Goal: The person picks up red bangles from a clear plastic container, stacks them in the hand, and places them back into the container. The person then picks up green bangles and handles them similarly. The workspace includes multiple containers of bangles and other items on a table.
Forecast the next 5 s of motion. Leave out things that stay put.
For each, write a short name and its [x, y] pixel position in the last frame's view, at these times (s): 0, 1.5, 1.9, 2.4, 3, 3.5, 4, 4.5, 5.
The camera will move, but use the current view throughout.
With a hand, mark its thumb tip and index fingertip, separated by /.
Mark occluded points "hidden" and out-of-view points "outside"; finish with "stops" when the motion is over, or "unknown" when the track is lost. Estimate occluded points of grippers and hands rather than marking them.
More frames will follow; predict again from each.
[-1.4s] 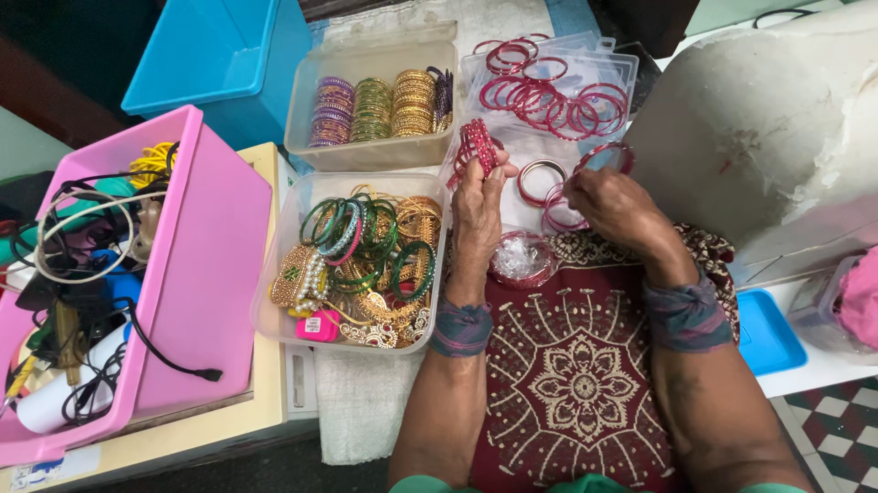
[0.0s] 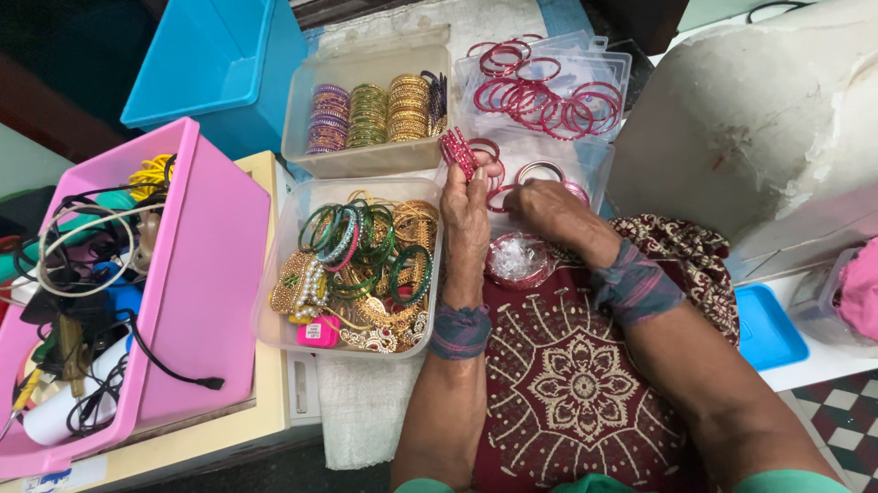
stack of red dotted bangles: [458, 153] [530, 165] [522, 160] [515, 167] [521, 158] [526, 160] [521, 161] [529, 162] [533, 163]
left hand: [480, 170]/[486, 161] [535, 200]/[527, 190] [536, 191]/[526, 182] [539, 204]/[527, 194] [543, 202]/[541, 184] [538, 203]/[530, 199] [542, 198]/[539, 189] [536, 194]/[529, 203] [542, 196]/[544, 191]
right hand: [517, 212]/[516, 213] [536, 175]/[530, 179] [528, 180]/[515, 178] [541, 170]/[513, 171] [531, 181]/[519, 177] [555, 166]/[528, 164] [527, 189]/[514, 176] [562, 165]/[544, 167] [554, 173]/[545, 180]

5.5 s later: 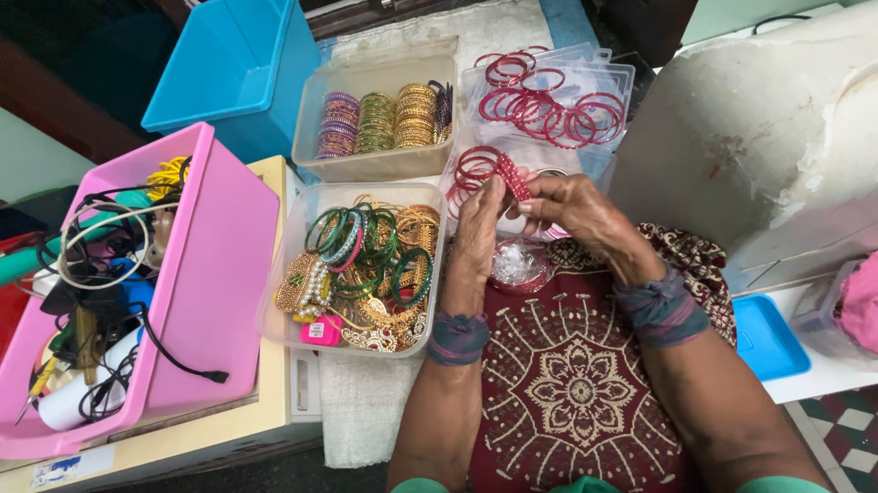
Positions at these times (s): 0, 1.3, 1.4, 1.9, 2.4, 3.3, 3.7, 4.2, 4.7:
stack of red dotted bangles: [510, 179] [546, 182] [546, 182] [518, 185] [506, 167] [543, 181] [530, 197] [534, 180] [547, 173]
left hand: [496, 179]/[521, 173] [551, 223]/[538, 212] [549, 224]/[538, 212] [506, 186]/[510, 184] [521, 187]/[515, 204] [524, 199]/[545, 185] [521, 197]/[546, 201] [538, 202]/[550, 214] [549, 212]/[563, 190]
right hand: [521, 208]/[513, 206] [553, 179]/[549, 190] [548, 182]/[549, 192] [518, 214]/[528, 217] [548, 172]/[537, 178] [536, 224]/[539, 147] [535, 239]/[514, 153] [566, 176]/[529, 152] [542, 198]/[541, 148]

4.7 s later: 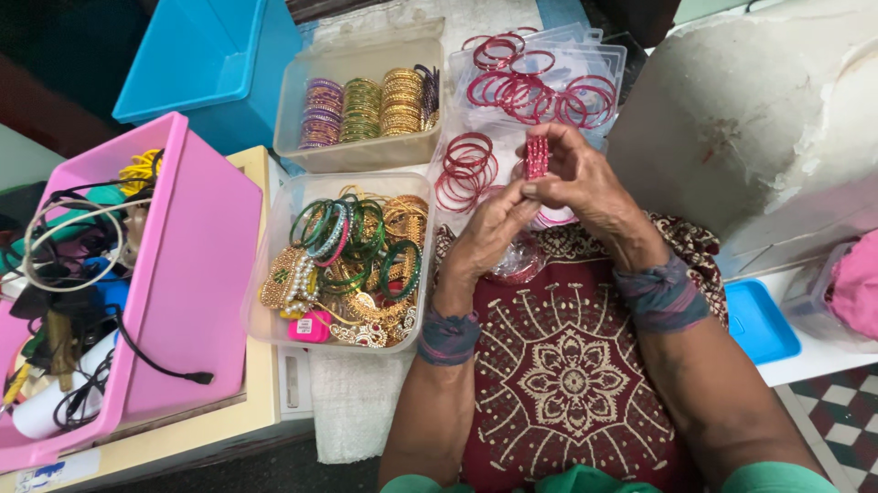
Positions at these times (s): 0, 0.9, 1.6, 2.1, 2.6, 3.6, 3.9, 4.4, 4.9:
stack of red dotted bangles: [536, 159] [530, 163] [536, 167] [521, 166] [538, 135] [529, 155] [510, 167] [521, 138] [547, 144]
left hand: [539, 200]/[553, 177] [534, 207]/[531, 190] [541, 204]/[540, 174] [472, 171]/[509, 164] [544, 153]/[553, 151] [484, 163]/[526, 156] [514, 176]/[530, 167] [530, 174]/[534, 163] [545, 196]/[552, 163]
right hand: [532, 185]/[530, 133] [518, 176]/[519, 131] [545, 158]/[527, 127] [498, 200]/[519, 112] [508, 187]/[565, 88] [521, 191]/[530, 118] [513, 201]/[499, 134] [558, 148]/[535, 116] [534, 169]/[539, 113]

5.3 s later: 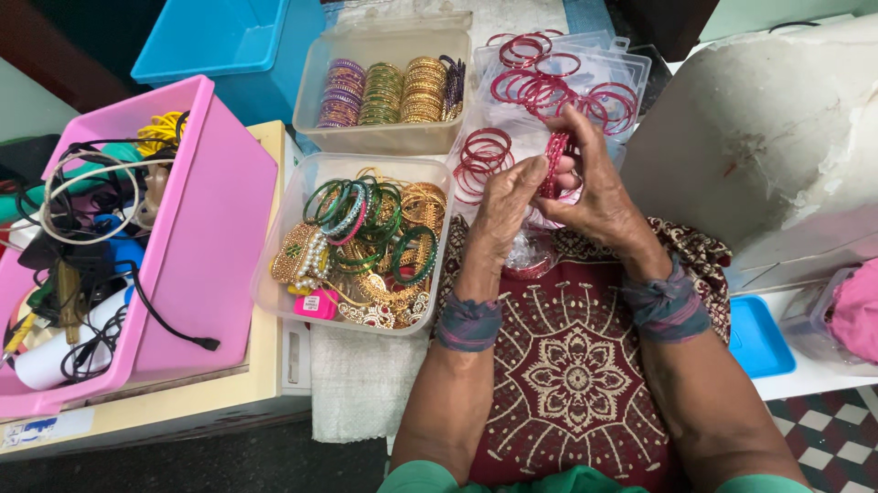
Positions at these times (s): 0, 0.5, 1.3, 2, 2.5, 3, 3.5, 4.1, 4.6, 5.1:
stack of red dotted bangles: [556, 164] [551, 147] [536, 160] [532, 169] stops
bunch of red bangles: [525, 49] [525, 49] [525, 49] [525, 49] [517, 51] [524, 53] [566, 44] [530, 160] [541, 163] [546, 165]
left hand: [537, 159]/[565, 161] [554, 182]/[547, 192] [482, 146]/[477, 131] [482, 149]/[480, 134] [475, 145]/[475, 131] [475, 145]/[479, 133] [475, 148]/[477, 133] [570, 187]/[496, 115] [553, 208]/[527, 127] [556, 206]/[530, 131]
right hand: [540, 201]/[568, 106] [552, 195]/[584, 97] [520, 189]/[535, 137] [583, 61]/[586, 60] [513, 87]/[510, 55] [525, 62]/[517, 52] [562, 32]/[571, 12] [553, 132]/[545, 121] [558, 176]/[543, 127] [571, 166]/[547, 126]

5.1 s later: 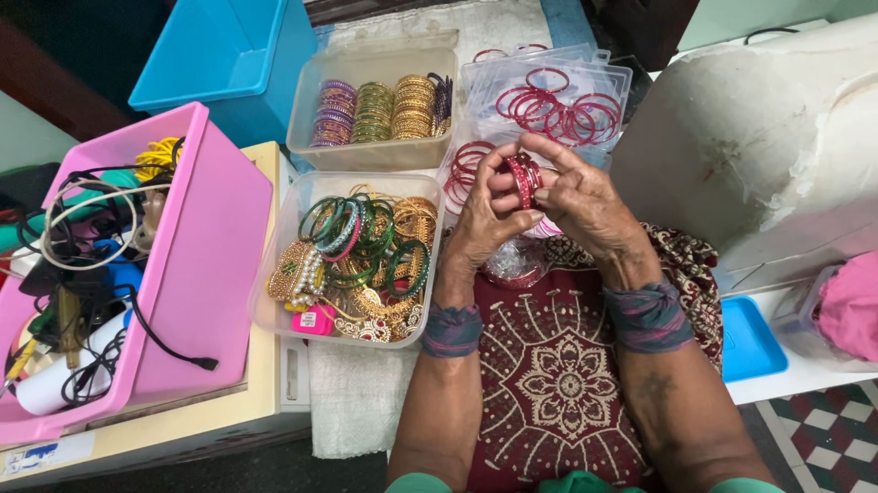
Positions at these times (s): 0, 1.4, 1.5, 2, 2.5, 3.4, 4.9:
bunch of red bangles: [524, 179] [473, 167] [470, 167] [472, 169] [502, 177] [481, 175] [474, 199]
thin red bangle: [547, 79] [547, 79] [547, 79] [547, 79] [547, 79] [547, 79] [565, 122]
left hand: [537, 219]/[510, 146] [493, 188]/[463, 137] [489, 183]/[459, 138] [493, 187]/[466, 138] [529, 209]/[494, 138] [498, 174]/[482, 154] [483, 172]/[487, 156]
right hand: [547, 181]/[525, 142] [556, 181]/[549, 151] [551, 197]/[541, 172] [549, 212]/[554, 186] [553, 177]/[529, 177] [522, 196]/[525, 194] [555, 116]/[565, 114]

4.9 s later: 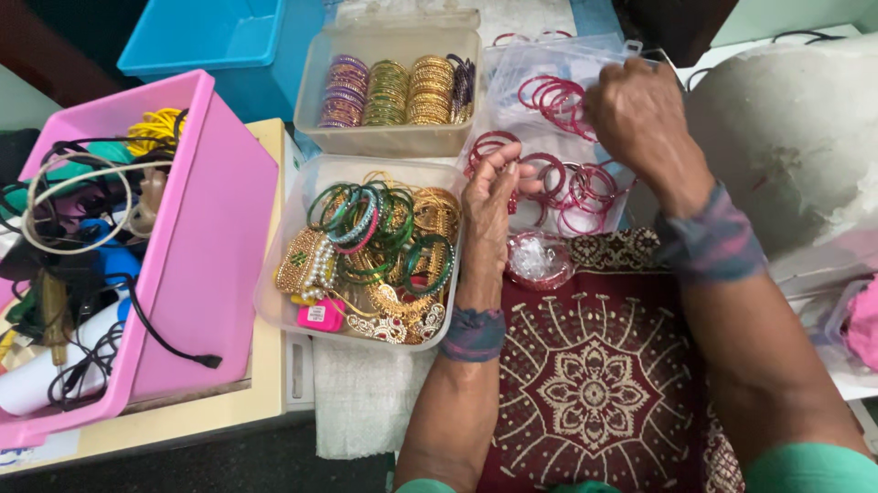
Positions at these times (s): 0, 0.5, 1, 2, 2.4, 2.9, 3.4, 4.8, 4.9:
bunch of red bangles: [508, 196] [510, 199] [510, 199] [511, 194] [510, 194] [511, 190] [508, 171] [509, 190] [509, 189]
thin red bangle: [604, 116] [592, 195] hidden hidden hidden hidden hidden hidden hidden
few thin red bangles: [542, 93] [542, 93] [542, 93] [542, 93] [547, 101] [537, 82] [517, 170] hidden hidden
left hand: [514, 166]/[518, 149] [516, 166]/[522, 150] [516, 165]/[522, 149] [515, 163]/[520, 146] [515, 163]/[519, 146] [512, 162]/[511, 141] [510, 162]/[484, 120] [510, 162]/[507, 132] [511, 162]/[508, 131]
right hand: [592, 109]/[602, 108] [606, 197]/[610, 195] [580, 185]/[582, 179] [550, 118]/[543, 93] [562, 133]/[562, 118] [548, 77]/[559, 76] [531, 185]/[537, 180] [574, 128]/[577, 96] [576, 125]/[578, 97]

